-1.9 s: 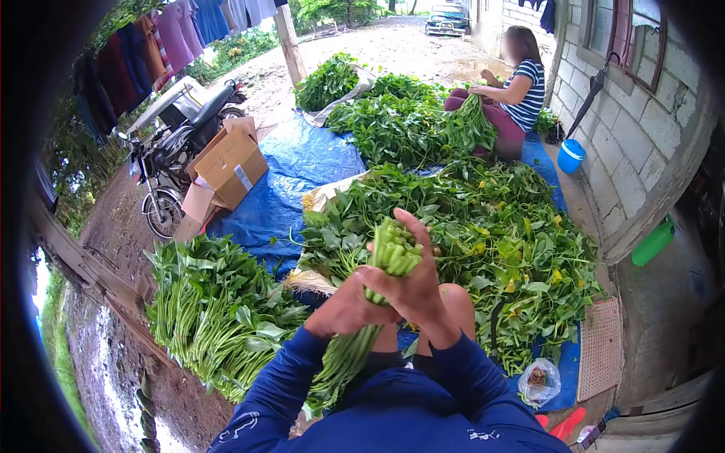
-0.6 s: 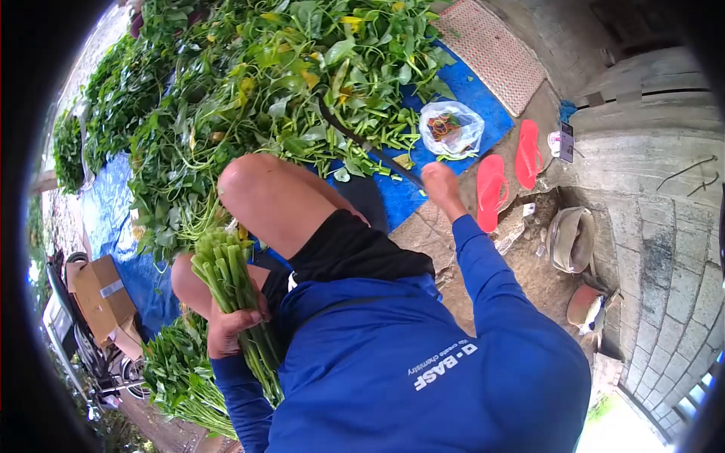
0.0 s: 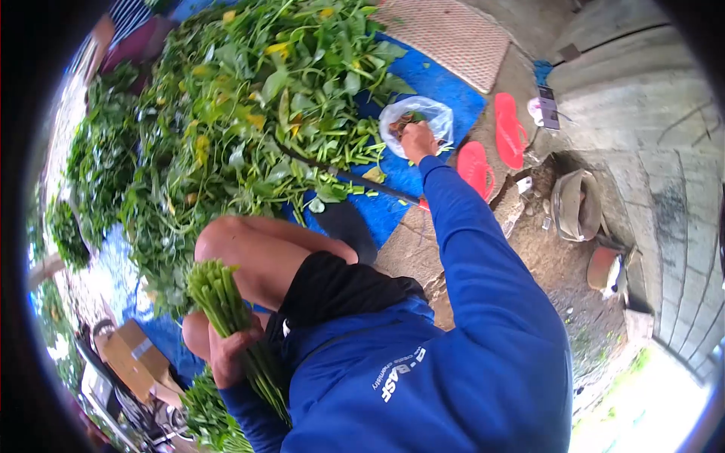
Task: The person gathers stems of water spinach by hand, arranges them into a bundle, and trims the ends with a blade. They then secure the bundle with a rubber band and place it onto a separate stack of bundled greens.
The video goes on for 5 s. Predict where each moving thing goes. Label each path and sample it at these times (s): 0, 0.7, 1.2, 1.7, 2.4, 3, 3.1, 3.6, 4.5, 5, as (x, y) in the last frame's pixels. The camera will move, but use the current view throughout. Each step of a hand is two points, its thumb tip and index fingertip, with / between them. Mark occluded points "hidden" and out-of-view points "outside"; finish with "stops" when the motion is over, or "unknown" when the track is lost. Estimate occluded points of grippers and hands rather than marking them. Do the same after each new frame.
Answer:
bundle of water spinach: (238, 337) (248, 330) (233, 354) (236, 379) (245, 341) (258, 326) (258, 327) (214, 323) (241, 359) (240, 348)
orange rubber band: hidden hidden hidden hidden hidden hidden (217, 264) (192, 401) (238, 342) (241, 322)
left hand: (250, 336)/(249, 320) (264, 336)/(263, 316) (258, 355)/(251, 330) (214, 370)/(209, 321) (218, 300)/(221, 316) (219, 279)/(238, 302) (209, 278)/(235, 305) (214, 350)/(210, 332) (256, 373)/(250, 336) (262, 352)/(252, 324)
right hand: (407, 134)/(405, 133) (403, 100)/(398, 93) (217, 353)/(207, 334) (213, 337)/(204, 319) (225, 334)/(218, 312) (279, 241)/(259, 240) (264, 259)/(239, 239) (209, 410)/(192, 419) (236, 257)/(229, 242) (222, 313)/(208, 301)

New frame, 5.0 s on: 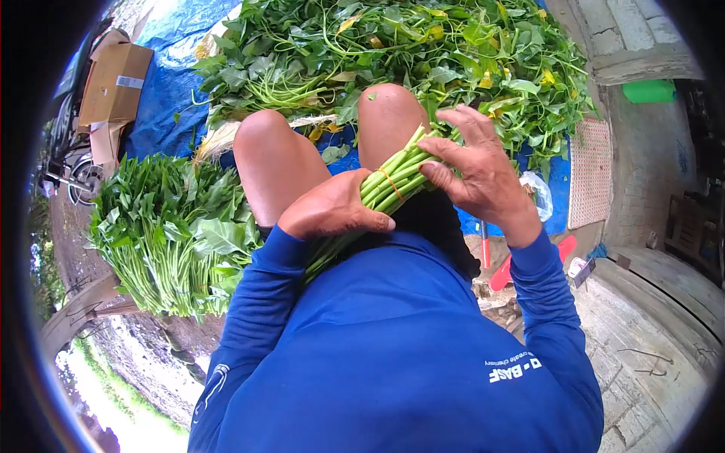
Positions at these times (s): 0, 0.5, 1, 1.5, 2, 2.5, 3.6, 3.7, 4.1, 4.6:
bundle of water spinach: (368, 204) (350, 197) (308, 204) (255, 210) (254, 204) (273, 243) (218, 200) (225, 200) (216, 235) (176, 207)
orange rubber band: (392, 185) (379, 173) (330, 171) (261, 169) (259, 154) (282, 215) (206, 150) (214, 149) (210, 198) (153, 165)
left hand: (392, 231)/(386, 195) (381, 216)/(393, 180) (329, 220)/(344, 170) (259, 222)/(289, 159) (265, 205)/(272, 126) (267, 265)/(335, 214) (236, 180)/(233, 131) (243, 182)/(233, 120) (225, 243)/(264, 170) (174, 182)/(179, 137)
right hand: (429, 169)/(431, 146) (432, 113)/(434, 92) (413, 95)/(407, 74) (312, 122)/(315, 101) (299, 127)/(302, 101) (244, 141)/(244, 65) (214, 100)/(213, 78) (224, 86)/(247, 59) (129, 142)/(147, 50) (126, 103)/(137, 63)

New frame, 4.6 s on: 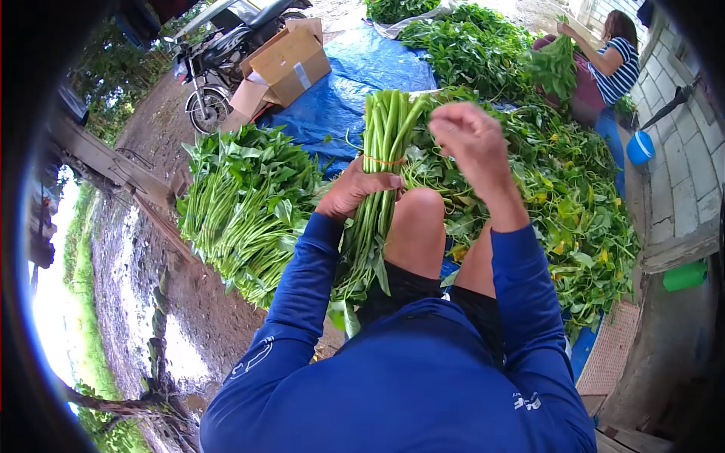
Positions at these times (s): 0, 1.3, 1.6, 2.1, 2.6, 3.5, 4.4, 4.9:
bundle of water spinach: (374, 195) (382, 190) (379, 193) (375, 199) (250, 120) (175, 217) (159, 327) (138, 263)
orange rubber band: (383, 160) hidden (383, 167) (388, 168) (204, 77) (96, 162) (94, 338) (71, 275)
left hand: (398, 182)/(403, 162) (396, 143)/(399, 150) (403, 179)/(403, 161) (392, 178)/(407, 153) (224, 71)/(237, 63) (93, 188)/(117, 146) (102, 349)/(95, 314) (73, 266)/(76, 255)
right hand: (430, 121)/(436, 106) (411, 134)/(412, 132) (427, 123)/(443, 125) (370, 111)/(412, 70) (442, 125)/(439, 124) (369, 147)/(366, 130) (386, 194)/(383, 182) (534, 217)/(532, 217)

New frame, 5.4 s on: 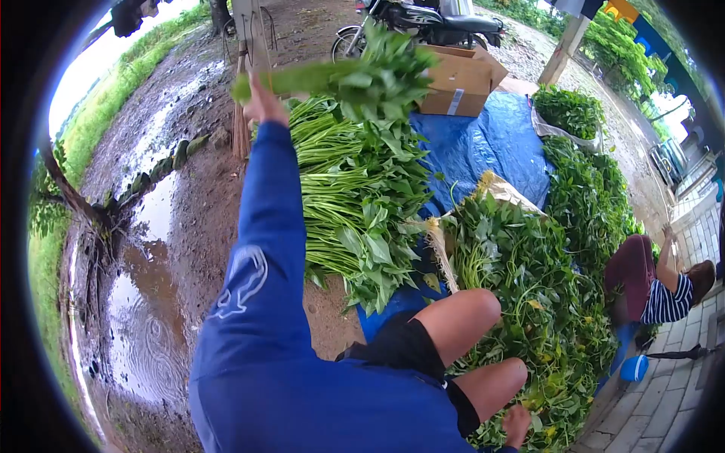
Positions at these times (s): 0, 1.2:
left hand: (255, 68)/(262, 77) (493, 339)/(493, 324)
right hand: (510, 408)/(508, 409) (417, 438)/(409, 436)

